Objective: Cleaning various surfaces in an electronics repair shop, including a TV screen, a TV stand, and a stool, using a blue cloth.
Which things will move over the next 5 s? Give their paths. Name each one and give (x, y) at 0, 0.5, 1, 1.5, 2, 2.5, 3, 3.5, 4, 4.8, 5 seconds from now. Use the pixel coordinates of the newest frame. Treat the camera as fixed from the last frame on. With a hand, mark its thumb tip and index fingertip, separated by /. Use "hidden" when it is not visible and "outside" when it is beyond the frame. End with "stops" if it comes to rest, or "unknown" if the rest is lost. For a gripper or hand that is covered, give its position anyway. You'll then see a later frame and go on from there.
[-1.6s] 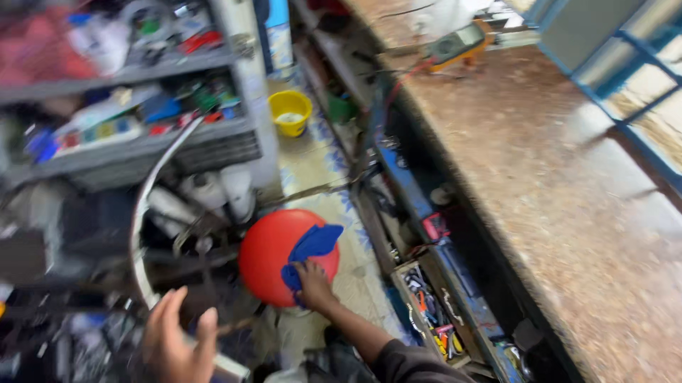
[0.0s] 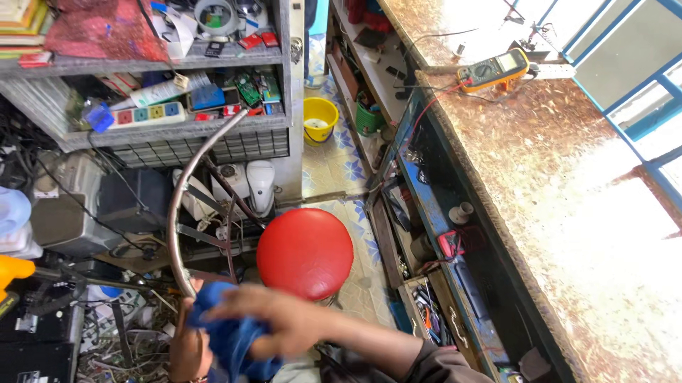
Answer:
blue cloth: (234, 332) (191, 312) (203, 305) (221, 317) (221, 323) (232, 318) (240, 318) (231, 307) (206, 337) (228, 319) (230, 320)
right hand: (250, 350)/(211, 315) (212, 354)/(174, 316) (217, 310)/(198, 278) (237, 327)/(213, 291) (211, 335)/(208, 313) (233, 327)/(223, 300) (246, 319)/(230, 294) (236, 322)/(215, 293) (231, 331)/(205, 296) (243, 337)/(227, 292) (248, 338)/(231, 290)

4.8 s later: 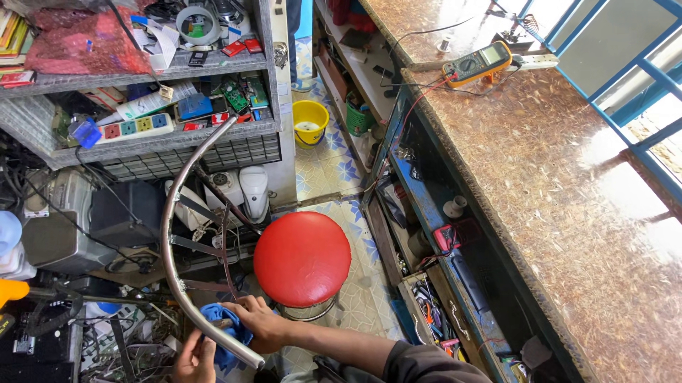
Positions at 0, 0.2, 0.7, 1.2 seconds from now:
blue cloth: (224, 330) (226, 330) (230, 325) (255, 304)
left hand: (211, 337)/(205, 323) (220, 335)/(213, 321) (238, 331)/(223, 322) (212, 337)/(203, 326)
right hand: (239, 347)/(221, 302) (245, 347)/(226, 300) (249, 340)/(228, 302) (258, 283)/(253, 279)

